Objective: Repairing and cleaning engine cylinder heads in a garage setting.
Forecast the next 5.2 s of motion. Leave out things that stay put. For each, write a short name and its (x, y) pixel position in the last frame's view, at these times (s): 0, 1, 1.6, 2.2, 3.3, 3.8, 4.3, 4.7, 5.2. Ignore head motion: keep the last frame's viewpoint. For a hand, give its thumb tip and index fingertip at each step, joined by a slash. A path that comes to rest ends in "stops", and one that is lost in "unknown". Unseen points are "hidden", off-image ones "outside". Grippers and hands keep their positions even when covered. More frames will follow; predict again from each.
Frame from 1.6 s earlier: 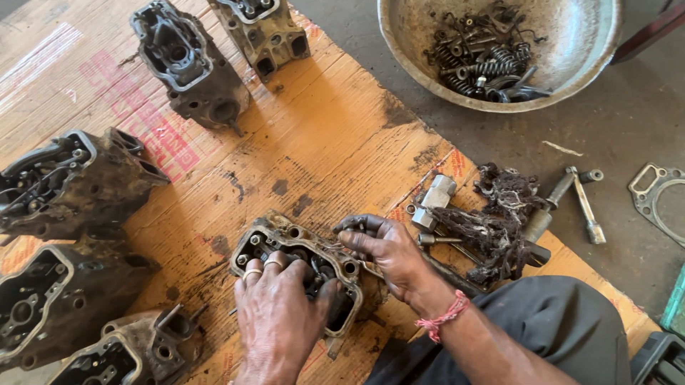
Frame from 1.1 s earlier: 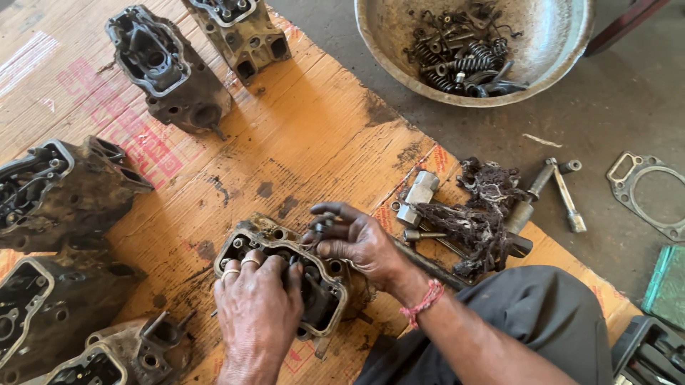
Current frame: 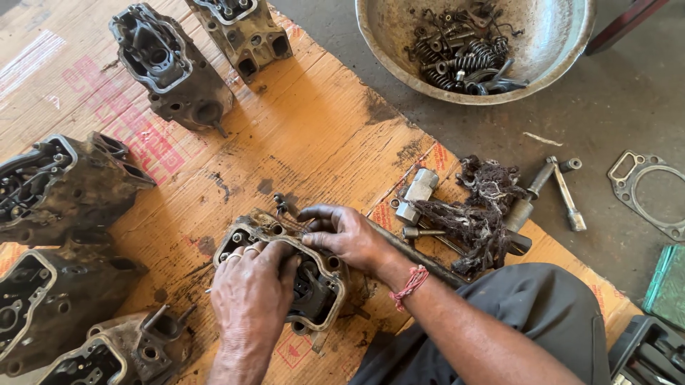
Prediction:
grimy cylinder head: (291, 276) (272, 300) (272, 315) (194, 363) (276, 292) (260, 265) (269, 265) (283, 299) (285, 283)
small hex key: (287, 212) (398, 174) hidden hidden (392, 162) stops
left hand: (296, 259)/(283, 252) (240, 257)/(228, 249) (234, 261)/(228, 248) (254, 333)/(293, 281) (244, 242)/(240, 225) (212, 205)/(233, 196) unknown
right hand: (306, 240)/(298, 215) (395, 164)/(393, 151) (393, 206)/(392, 188) (325, 342)/(316, 321) (404, 160)/(411, 147) (320, 318)/(324, 268) (315, 314)/(316, 281) (347, 359)/(333, 274) (360, 308)/(358, 258)

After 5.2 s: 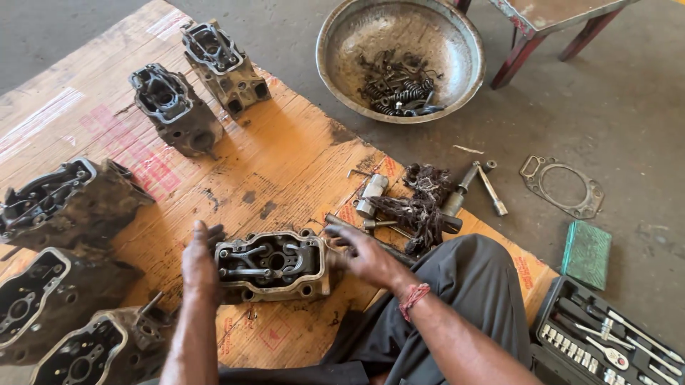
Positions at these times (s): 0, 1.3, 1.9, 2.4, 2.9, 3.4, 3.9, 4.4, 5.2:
grimy cylinder head: (272, 267) (272, 276) (271, 251) (264, 269) (256, 273) (265, 283) (272, 283) (273, 281) (275, 275)
dark oily rag: (417, 206) (417, 206) (417, 206) (417, 206) (417, 206) (405, 205) (430, 183) (432, 181) (412, 173)
left hand: (198, 225)/(219, 230) (223, 240)/(236, 235) (228, 213)/(238, 196) (201, 230)/(214, 235) (198, 226)/(216, 226) (208, 227)/(221, 235) (209, 227)/(222, 235) (211, 225)/(222, 232) (210, 223)/(217, 230)
right hand: (331, 261)/(329, 231) (329, 249)/(354, 274) (322, 253)/(330, 261) (309, 295)/(341, 295) (310, 313)/(318, 305) (403, 223)/(400, 187) (435, 169)/(425, 153) (380, 198)/(386, 185) (384, 211)/(396, 209)

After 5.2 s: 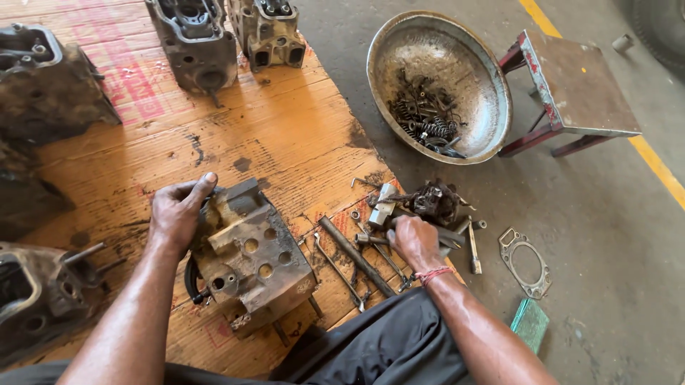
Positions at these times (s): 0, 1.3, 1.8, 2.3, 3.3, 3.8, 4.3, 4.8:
long steel pipe: (356, 257) (356, 257) (356, 257) (356, 257) (356, 257) (356, 257) (345, 250) (326, 230)
left hand: (212, 179)/(210, 188) (241, 244)/(244, 235) (307, 293)/(303, 286) (183, 238)/(176, 233) (191, 240)/(180, 229) (194, 237)/(187, 228) (190, 238)/(190, 230) (193, 239)/(189, 233)
right hand: (389, 230)/(401, 233) (397, 229)/(394, 231) (314, 279)/(316, 272) (320, 274)/(317, 254) (325, 269)/(326, 246) (381, 248)/(381, 231) (360, 267)/(365, 256) (340, 259)/(341, 244)

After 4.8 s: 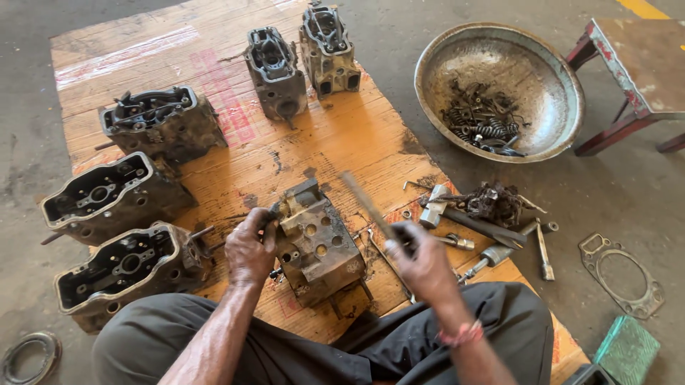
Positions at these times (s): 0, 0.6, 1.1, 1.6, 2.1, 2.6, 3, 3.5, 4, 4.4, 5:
long steel pipe: (377, 217) (282, 213) (285, 217) (380, 217) (385, 220) (374, 222) (318, 194) (252, 186) (254, 185) (245, 189) (245, 198)
left hand: (274, 221)/(272, 216) (274, 222)/(273, 217) (274, 222)/(274, 215) (262, 213)/(262, 213) (271, 216)/(267, 213) (277, 217)/(274, 213) (278, 215)/(277, 210) (289, 217)/(284, 206) (296, 212)/(294, 201) (299, 209)/(291, 198) (293, 224)/(289, 208)
right hand: (388, 241)/(391, 231) (312, 242)/(309, 211) (318, 242)/(312, 212) (391, 251)/(393, 230) (394, 249)/(400, 229) (386, 254)/(391, 233) (324, 233)/(333, 226) (280, 210)/(287, 196) (285, 209)/(294, 201) (281, 207)/(293, 201) (302, 217)/(295, 193)

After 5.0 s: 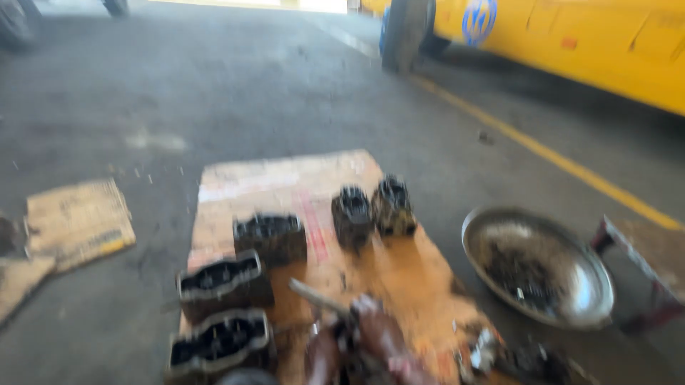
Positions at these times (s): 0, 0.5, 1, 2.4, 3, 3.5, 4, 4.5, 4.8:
long steel pipe: (324, 301) (323, 299) (335, 294) (361, 324) (385, 353) (376, 337) (375, 342) (430, 340) (441, 343)
left hand: (343, 338)/(341, 321) (339, 329)/(340, 318) (342, 324)/(340, 318) (341, 326)/(339, 320) (340, 326)/(341, 323) (341, 328)/(336, 319) (344, 328)/(341, 327) (341, 322)/(337, 307) (343, 320)/(345, 315)
right hand: (359, 330)/(356, 307) (347, 322)/(349, 318) (351, 318)/(355, 317) (383, 358)/(379, 324) outside/(405, 355) (403, 366)/(398, 338) (402, 369)/(396, 340) (447, 368)/(448, 346) (453, 372)/(457, 348)

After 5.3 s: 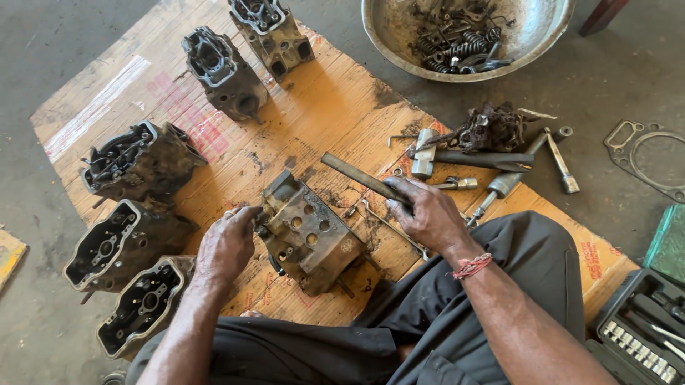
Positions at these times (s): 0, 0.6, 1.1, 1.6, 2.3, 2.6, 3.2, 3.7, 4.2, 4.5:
long steel pipe: (369, 182) (366, 189) (364, 185) (365, 185) (361, 191) (359, 191) (357, 191) (361, 196) (338, 195) (321, 187)
left hand: (251, 221)/(258, 206) (256, 220)/(259, 214) (241, 222)/(240, 204) (245, 228)/(243, 217) (247, 229)/(242, 213) (249, 228)/(245, 218) (249, 227)/(242, 209) (241, 224)/(235, 221) (201, 212)/(155, 202) (196, 207)/(169, 194)
right hand: (389, 204)/(387, 179) (384, 209)/(383, 184) (384, 207)/(383, 182) (385, 207)/(386, 182) (382, 212)/(380, 187) (379, 212)/(380, 189) (380, 212)/(378, 187) (384, 217)/(381, 190) (367, 221)/(367, 191) (355, 223)/(351, 191)

